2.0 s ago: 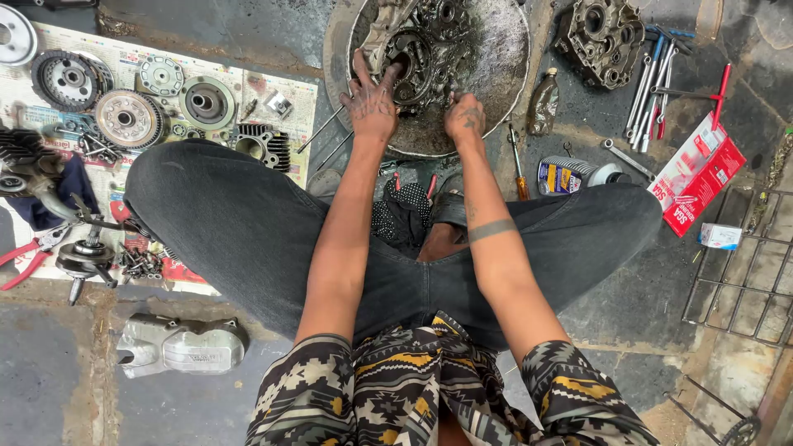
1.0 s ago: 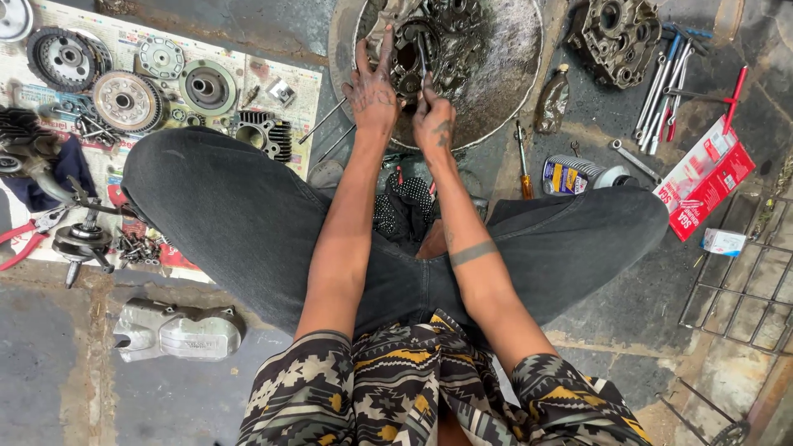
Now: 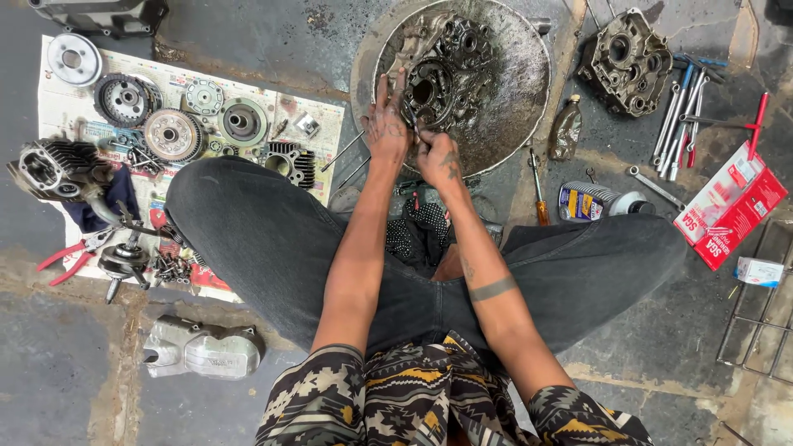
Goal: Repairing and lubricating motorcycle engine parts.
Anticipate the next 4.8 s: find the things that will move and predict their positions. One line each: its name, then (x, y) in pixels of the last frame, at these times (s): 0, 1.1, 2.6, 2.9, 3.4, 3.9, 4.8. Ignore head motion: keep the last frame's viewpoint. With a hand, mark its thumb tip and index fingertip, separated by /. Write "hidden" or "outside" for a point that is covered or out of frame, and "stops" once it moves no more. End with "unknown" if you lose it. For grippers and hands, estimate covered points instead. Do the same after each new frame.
crankcase half with long studs: (439, 72) (441, 71) (433, 70) (434, 68) (435, 68) (436, 48) (452, 28)
cleaning toothbrush: (415, 126) (428, 125) (493, 112) (437, 93) (478, 121) (490, 94) (490, 94)
small clear plastic bottle: (565, 130) (565, 130) (565, 130) (565, 130) (565, 130) (565, 130) (611, 71)
small yellow bottle cap: (575, 98) (575, 98) (575, 98) (575, 98) (575, 98) (575, 98) (648, 29)
left hand: (397, 109)/(401, 73) (414, 135)/(403, 71) (415, 128)/(413, 106) (423, 136)/(411, 102) (419, 134)/(409, 99) (427, 115)/(419, 64) (546, 77)/(554, 31)
right hand: (424, 140)/(422, 127) (443, 154)/(436, 138) (500, 128)/(499, 116) (445, 125)/(443, 108) (477, 144)/(477, 138) (617, 73)/(625, 66) (579, 111)/(597, 80)

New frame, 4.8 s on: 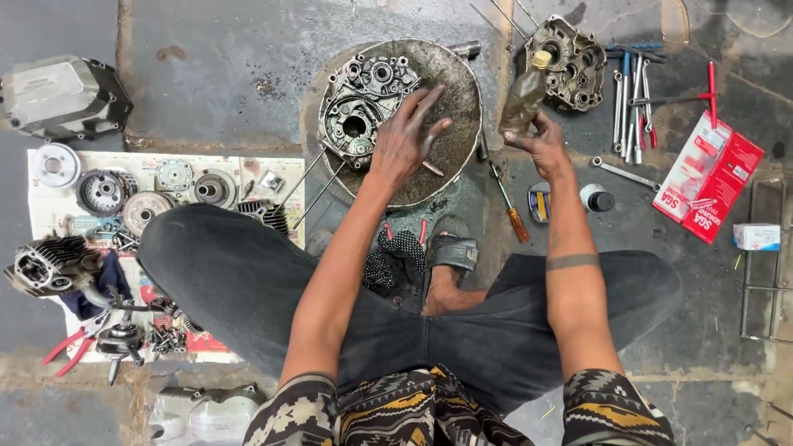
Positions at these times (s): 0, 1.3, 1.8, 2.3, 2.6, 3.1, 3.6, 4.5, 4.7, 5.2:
small clear plastic bottle: (524, 99) (434, 183) (434, 182) (442, 172) (440, 179) hidden hidden hidden hidden hidden
small yellow bottle cap: (541, 58) (421, 171) hidden hidden hidden hidden hidden hidden hidden hidden
grey oil bottle with blue label: (551, 201) (551, 201) (551, 201) (551, 201) (551, 201) (560, 185) (454, 199) (453, 218) stops
black oil bottle cap: (602, 201) (602, 201) (602, 201) (602, 201) (602, 201) (543, 196) (477, 191) (464, 213) (460, 210) (490, 172)
left hand: (449, 125)/(442, 87) (425, 177)/(428, 162) (428, 161)/(414, 148) (433, 149)/(430, 150) (456, 176)/(442, 163) (500, 205)/(485, 174) (468, 227)/(455, 170) (448, 238)/(453, 202) (446, 237)/(452, 199) (445, 239)/(449, 195)
right hand: (509, 139)/(517, 109) (420, 199)/(435, 171) (421, 189)/(440, 165) (429, 180)/(449, 164) (499, 178)/(521, 148) (587, 163)/(602, 167) (471, 200)/(475, 176) (469, 226)/(472, 207) (463, 229)/(473, 190) (507, 194)/(492, 160)

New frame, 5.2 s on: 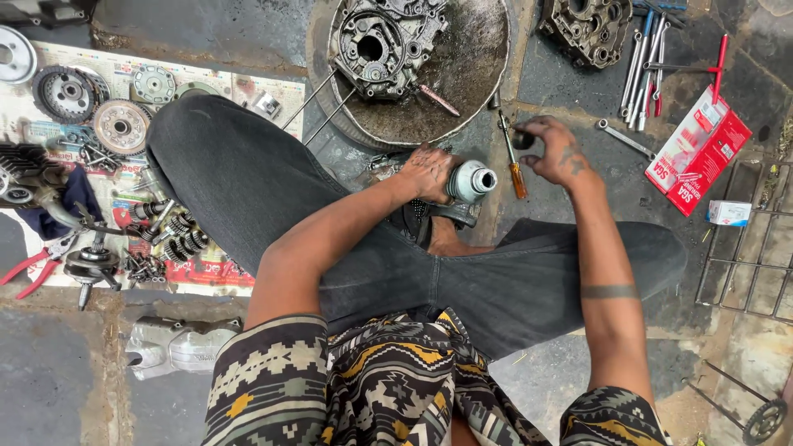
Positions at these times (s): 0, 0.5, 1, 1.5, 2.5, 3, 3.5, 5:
small clear plastic bottle: hidden (446, 133) (407, 126) (434, 113) (448, 127) (415, 121) (476, 29) (493, 21)
grey oil bottle with blue label: (466, 182) (543, 131) (578, 105) (600, 97) (609, 41) (613, 17) outside outside
black oil bottle cap: (524, 140) (517, 153) (507, 169) stops
left hand: (449, 203)/(459, 157) (481, 152)/(466, 123) (440, 126)/(411, 119) (449, 123)/(430, 93) (467, 52)/(458, 48) (448, 117)/(452, 106) (495, 37)/(479, 9) (498, 32)/outside
right hand: (526, 164)/(517, 125) (527, 153)/(581, 114) (549, 123)/(605, 91) (539, 113)/(610, 75) unknown

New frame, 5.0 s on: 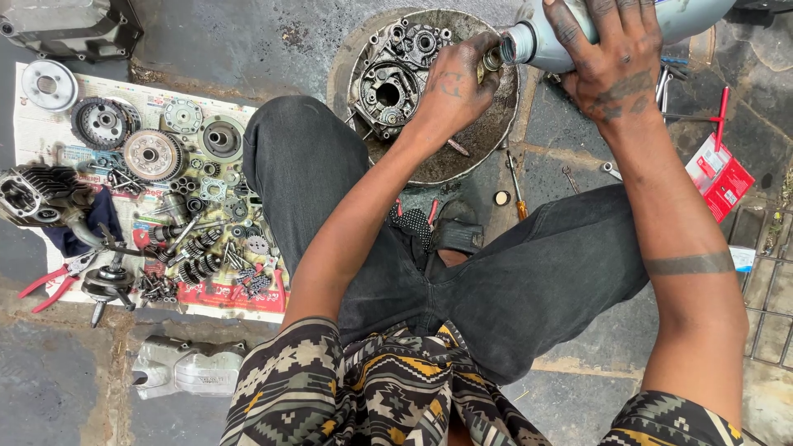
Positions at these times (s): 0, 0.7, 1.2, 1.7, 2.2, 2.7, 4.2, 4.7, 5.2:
right hand: (583, 63)/(556, 10) (588, 57)/(556, 10) (590, 56)/(558, 8) (588, 57)/(556, 11) (589, 52)/(556, 10) (592, 50)/(559, 9) (597, 54)/(562, 12) (596, 51)/(561, 11) (595, 41)/(563, 15)

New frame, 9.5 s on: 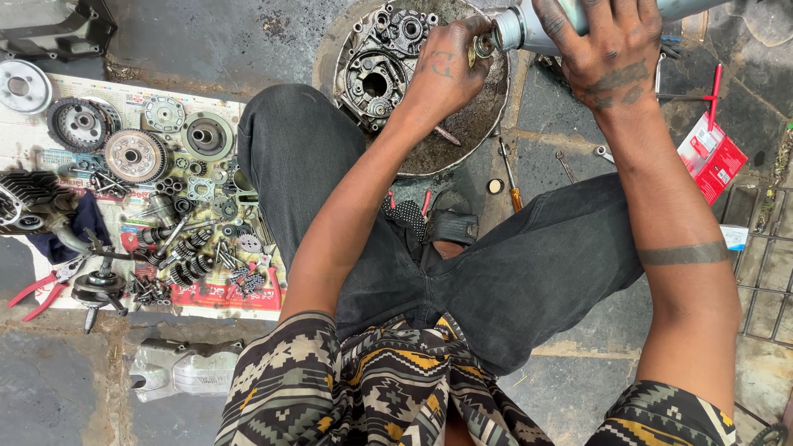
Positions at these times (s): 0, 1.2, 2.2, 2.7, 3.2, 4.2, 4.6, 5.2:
small clear plastic bottle: (482, 50) (484, 53) (486, 53) (485, 61) (457, 96) (483, 107) (459, 121) (434, 105)
small yellow bottle cap: (471, 56) (474, 58) (474, 57) (474, 66) (445, 99) (473, 109) (473, 96) (472, 73)
grey oil bottle with blue label: (607, 9) (611, 12) (611, 19) (568, 44) (601, 141) (652, 167) stops
left hand: (488, 59)/(489, 24) (489, 63)/(488, 26) (488, 64)/(491, 29) (497, 71)/(491, 42) (472, 104)/(472, 78) (502, 111)/(502, 83) (475, 117)/(474, 82) (489, 104)/(510, 60)
right hand: (573, 19)/outside (575, 23)/(550, 2) (576, 23)/(550, 3) (542, 57)/(563, 17) (594, 143)/(638, 125) (444, 134)/(497, 89) (410, 128)/(450, 89) (408, 128)/(431, 82)

